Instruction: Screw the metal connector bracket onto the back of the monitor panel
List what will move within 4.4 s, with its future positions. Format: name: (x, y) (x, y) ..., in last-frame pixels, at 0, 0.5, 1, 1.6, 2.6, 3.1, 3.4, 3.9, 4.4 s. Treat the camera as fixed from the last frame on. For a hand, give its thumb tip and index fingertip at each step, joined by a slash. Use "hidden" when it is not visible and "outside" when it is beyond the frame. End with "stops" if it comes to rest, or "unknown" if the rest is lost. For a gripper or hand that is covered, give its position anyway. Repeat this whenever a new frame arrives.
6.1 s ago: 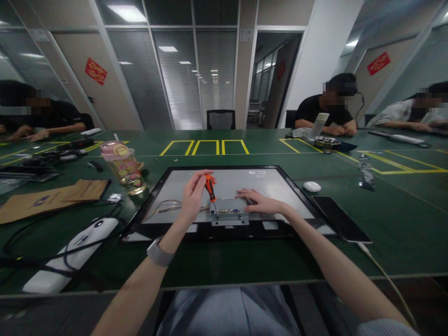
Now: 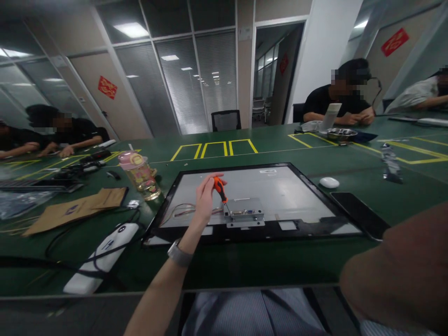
left hand: (211, 178)/(221, 176) (213, 178)/(221, 175) (226, 184)/(221, 182) (216, 179)/(222, 175) (228, 184)/(229, 180) (226, 183)/(226, 182) (219, 180)/(225, 178) (220, 182)/(228, 181) (223, 182)/(227, 182)

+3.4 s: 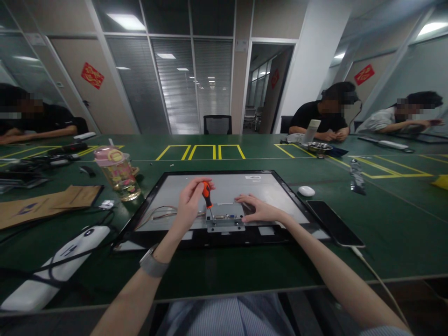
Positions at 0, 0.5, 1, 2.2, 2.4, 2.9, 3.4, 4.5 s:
left hand: (203, 184)/(210, 182) (204, 185)/(213, 185) (207, 186)/(212, 186) (212, 195)/(212, 191) (211, 201)/(217, 192) (216, 204)/(224, 192) (207, 187)/(215, 183) (211, 199)/(215, 192)

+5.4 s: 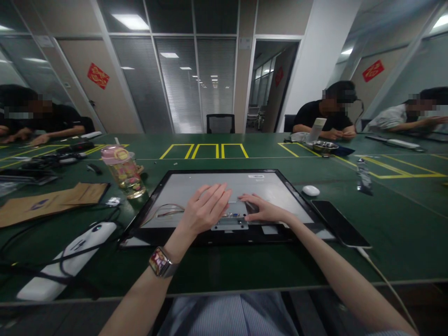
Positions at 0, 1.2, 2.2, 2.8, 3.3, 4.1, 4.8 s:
left hand: (225, 202)/(233, 191) (212, 186)/(218, 179) (209, 184)/(217, 182) (212, 184)/(215, 184) (213, 186)/(216, 186) (207, 183)/(215, 177) (216, 188)/(215, 183)

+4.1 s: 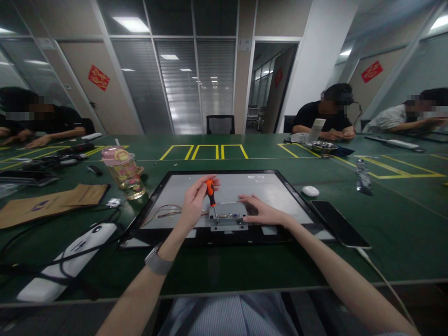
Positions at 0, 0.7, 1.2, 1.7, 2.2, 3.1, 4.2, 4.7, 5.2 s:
left hand: (206, 184)/(214, 178) (215, 189)/(215, 184) (214, 188)/(216, 185) (212, 186)/(213, 182) (212, 186)/(215, 183) (209, 184)/(215, 182) (204, 184)/(214, 176) (211, 186)/(212, 185) (212, 186)/(216, 183)

